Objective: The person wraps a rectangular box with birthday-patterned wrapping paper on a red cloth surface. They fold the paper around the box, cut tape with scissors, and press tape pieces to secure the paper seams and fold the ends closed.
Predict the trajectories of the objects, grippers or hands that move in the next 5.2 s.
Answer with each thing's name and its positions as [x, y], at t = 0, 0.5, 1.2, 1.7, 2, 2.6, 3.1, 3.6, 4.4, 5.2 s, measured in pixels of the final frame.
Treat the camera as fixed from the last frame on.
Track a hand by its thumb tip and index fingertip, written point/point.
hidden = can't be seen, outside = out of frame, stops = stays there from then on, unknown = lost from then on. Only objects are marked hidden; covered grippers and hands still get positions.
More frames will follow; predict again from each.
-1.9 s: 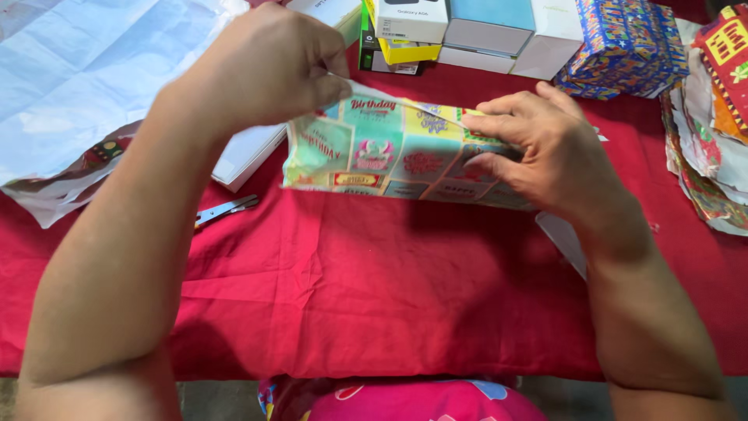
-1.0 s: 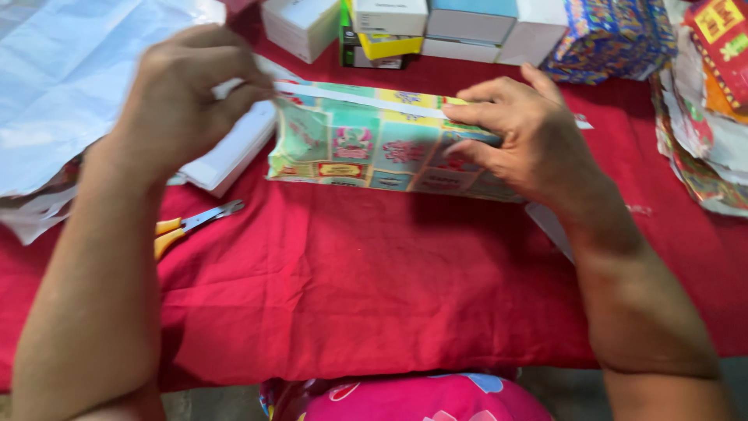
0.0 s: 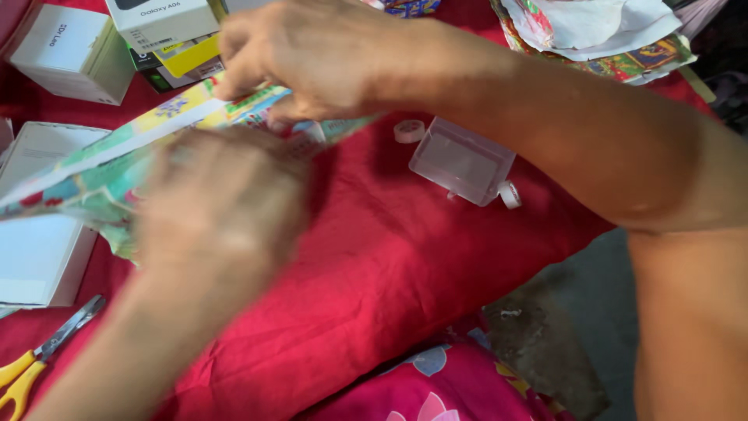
box wrapped in birthday paper: [210, 131] [222, 148] [225, 148] [224, 149] [223, 148] [223, 148] [211, 146] stops
white tape roll: [510, 195] [510, 195] [521, 199] [509, 181] [496, 167] [446, 179] [55, 114] [88, 117] [127, 187] [152, 187]
clear plastic container: [463, 158] [463, 158] [443, 161] [444, 164] [454, 171] [442, 176] stops
left hand: [282, 201]/[286, 168] [439, 232]/[443, 219] [499, 203]/[497, 192] [485, 181]/[492, 186] [486, 149]/[485, 128] [442, 164]/[447, 171] [87, 96]/[100, 93] [100, 98]/[127, 92] [157, 171]/[174, 160] [175, 189]/[180, 150]
right hand: [276, 125]/[221, 96] [275, 116]/[223, 94] [269, 115]/[224, 96] [265, 116]/[223, 101] [268, 121]/[225, 101] [273, 122]/[226, 99] [278, 139]/[223, 108] [269, 143]/[216, 109] [277, 147]/[220, 109] [275, 147]/[222, 112]

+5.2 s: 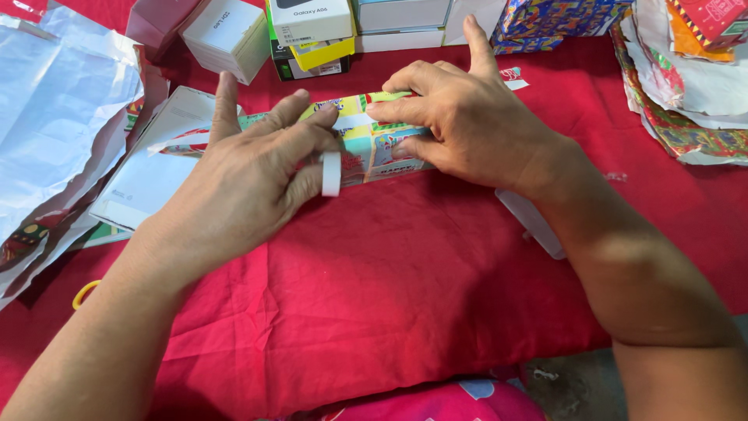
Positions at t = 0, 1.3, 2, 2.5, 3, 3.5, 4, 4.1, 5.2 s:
box wrapped in birthday paper: [354, 143] [350, 138] [322, 138] [325, 135] [337, 143] [341, 138] [342, 132] stops
yellow-handled scissors: [91, 292] [91, 292] [91, 292] [132, 281] [144, 292] [227, 254] [227, 189] [234, 189] [246, 180]
left hand: [323, 175]/[335, 143] [332, 182]/[306, 81] [103, 256]/[113, 227] [81, 304]/[82, 293] [127, 316]/[125, 291] [208, 276]/[211, 231] [201, 226]/[222, 198] [202, 224]/[219, 203] [203, 207]/[228, 192]
right hand: [402, 156]/[371, 117] [381, 147]/[370, 89] [356, 151]/[320, 72] [343, 153]/[330, 95] [321, 173]/[338, 98] [338, 165]/[337, 104] [333, 159]/[356, 114] [332, 164]/[358, 118] [333, 166]/[356, 118]

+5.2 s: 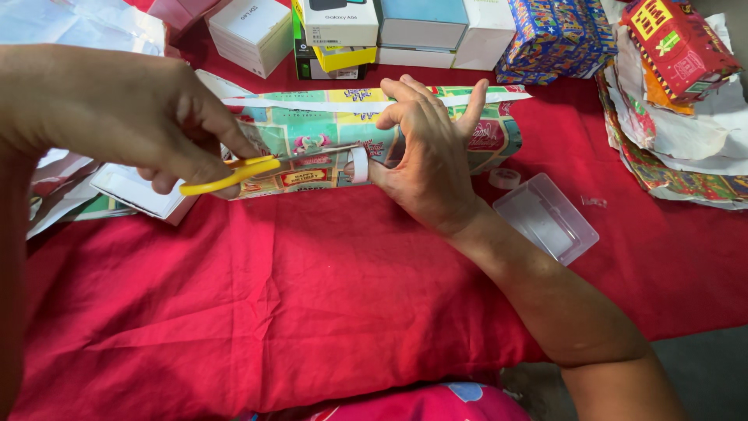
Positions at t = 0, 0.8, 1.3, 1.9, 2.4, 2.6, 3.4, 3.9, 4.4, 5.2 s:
yellow-handled scissors: [276, 164] [278, 159] [289, 158] [294, 168] [286, 191] [294, 201] [315, 264] [342, 263] stops
white tape roll: [359, 165] [358, 164] [358, 166] [360, 171] [356, 170] [358, 161] [375, 176] [404, 197] [428, 287] [414, 190]
left hand: [229, 184]/[249, 176] [231, 178]/[249, 172] [235, 170]/[261, 167] [245, 183]/[273, 166] [256, 226]/[286, 175] [256, 240]/[286, 186] [297, 262]/[306, 249] [383, 225]/[394, 214] [416, 278]/[440, 258] [415, 172]/[407, 164]
right hand: [352, 163]/[385, 121] [348, 161]/[385, 120] [344, 165]/[385, 122] [345, 163]/[383, 115] [347, 161]/[381, 118] [351, 152]/[370, 143] [378, 173]/[398, 171] [400, 205]/[417, 203] [428, 280]/[440, 267] [418, 160]/[426, 88]

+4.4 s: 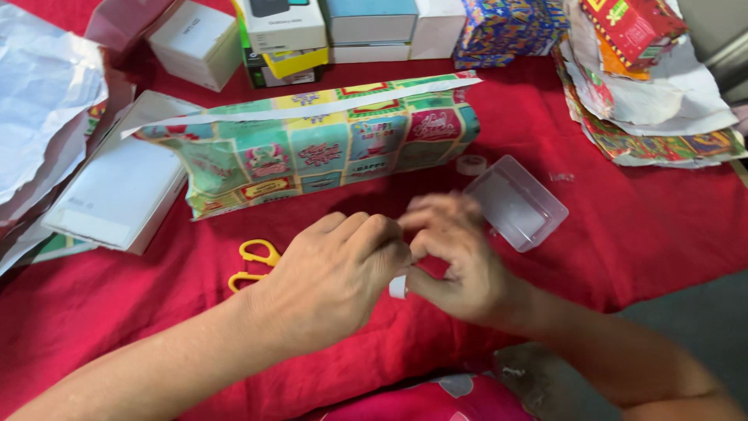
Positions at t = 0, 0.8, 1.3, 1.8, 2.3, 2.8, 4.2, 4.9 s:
white tape roll: [399, 285] [369, 191] [373, 187] [382, 159] [380, 147] [385, 145] [380, 156] [379, 131]
left hand: [383, 279]/[405, 256] [370, 172]/[361, 166] [381, 173]/[368, 159] [385, 130]/[374, 128] [390, 107]/[376, 108] [393, 119]/[377, 106] [372, 118]/[366, 111] [367, 109]/[365, 106]
right hand: [402, 277]/[410, 263] [379, 159]/[377, 86] [379, 153]/[376, 108] [383, 145]/[386, 124] [390, 150]/[395, 125] [385, 150]/[388, 116] [392, 154]/[381, 106] [394, 158]/[388, 90]

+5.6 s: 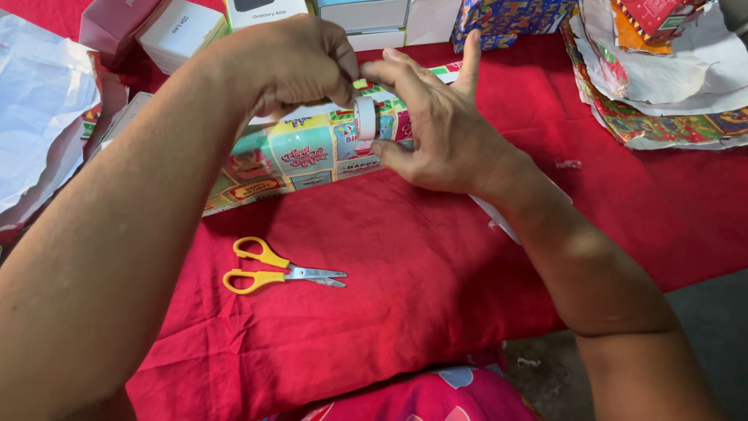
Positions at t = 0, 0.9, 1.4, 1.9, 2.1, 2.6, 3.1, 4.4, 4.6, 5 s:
box wrapped in birthday paper: [320, 140] [315, 137] [319, 138] [319, 146] [320, 144] [304, 144] [304, 145] [315, 139] stops
yellow-handled scissors: [286, 272] [286, 272] [286, 272] [286, 272] [286, 272] [286, 272] [269, 287] [243, 136] [250, 129] [266, 134]
white tape roll: [366, 118] [361, 122] [371, 148] [379, 158] [378, 152] [367, 150] stops
left hand: [352, 106]/[351, 88] [365, 137]/[363, 103] [379, 161]/[377, 126] [382, 185]/[391, 165] [379, 182]/[385, 162] [264, 254]/[278, 227] [245, 294]/[264, 261] [221, 159]/[244, 103] [233, 155]/[254, 98] [254, 159]/[262, 107]
right hand: [375, 149]/[375, 79] [380, 133]/[370, 96] [382, 139]/[368, 99] [362, 122]/[376, 118] [360, 123]/[376, 116] [370, 177]/[364, 95] [401, 170]/[365, 103] [365, 157]/[379, 125] [365, 158]/[376, 134] [366, 154]/[374, 137]

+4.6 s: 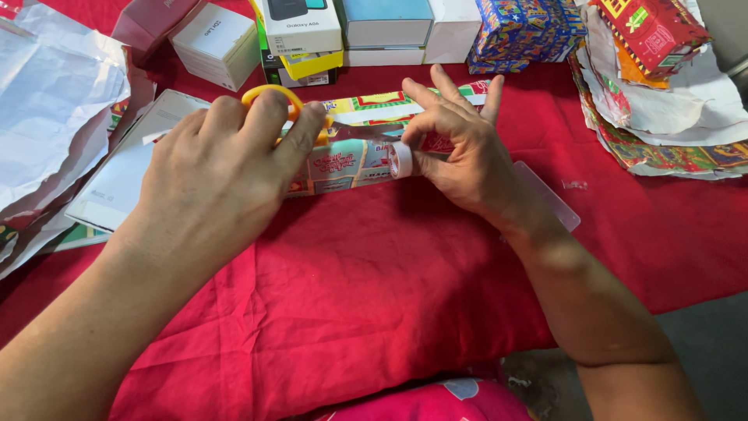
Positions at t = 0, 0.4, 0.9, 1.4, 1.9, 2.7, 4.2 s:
yellow-handled scissors: [327, 130] [337, 135] [342, 134] [349, 137] [315, 125] [317, 149] [334, 150]
white tape roll: [400, 160] [399, 161] [400, 162] [399, 162] [399, 161] [401, 160] [405, 145]
left hand: [281, 153]/[309, 102] [298, 158]/[313, 110] [302, 149]/[320, 103] [312, 152]/[325, 109] [273, 150]/[289, 91] [287, 166]/[302, 118] [295, 172]/[311, 119]
right hand: [395, 166]/[407, 145] [395, 162]/[405, 147] [395, 158]/[403, 146] [395, 159]/[402, 146] [393, 166]/[408, 151] [398, 153]/[403, 145] [398, 138]/[397, 130]

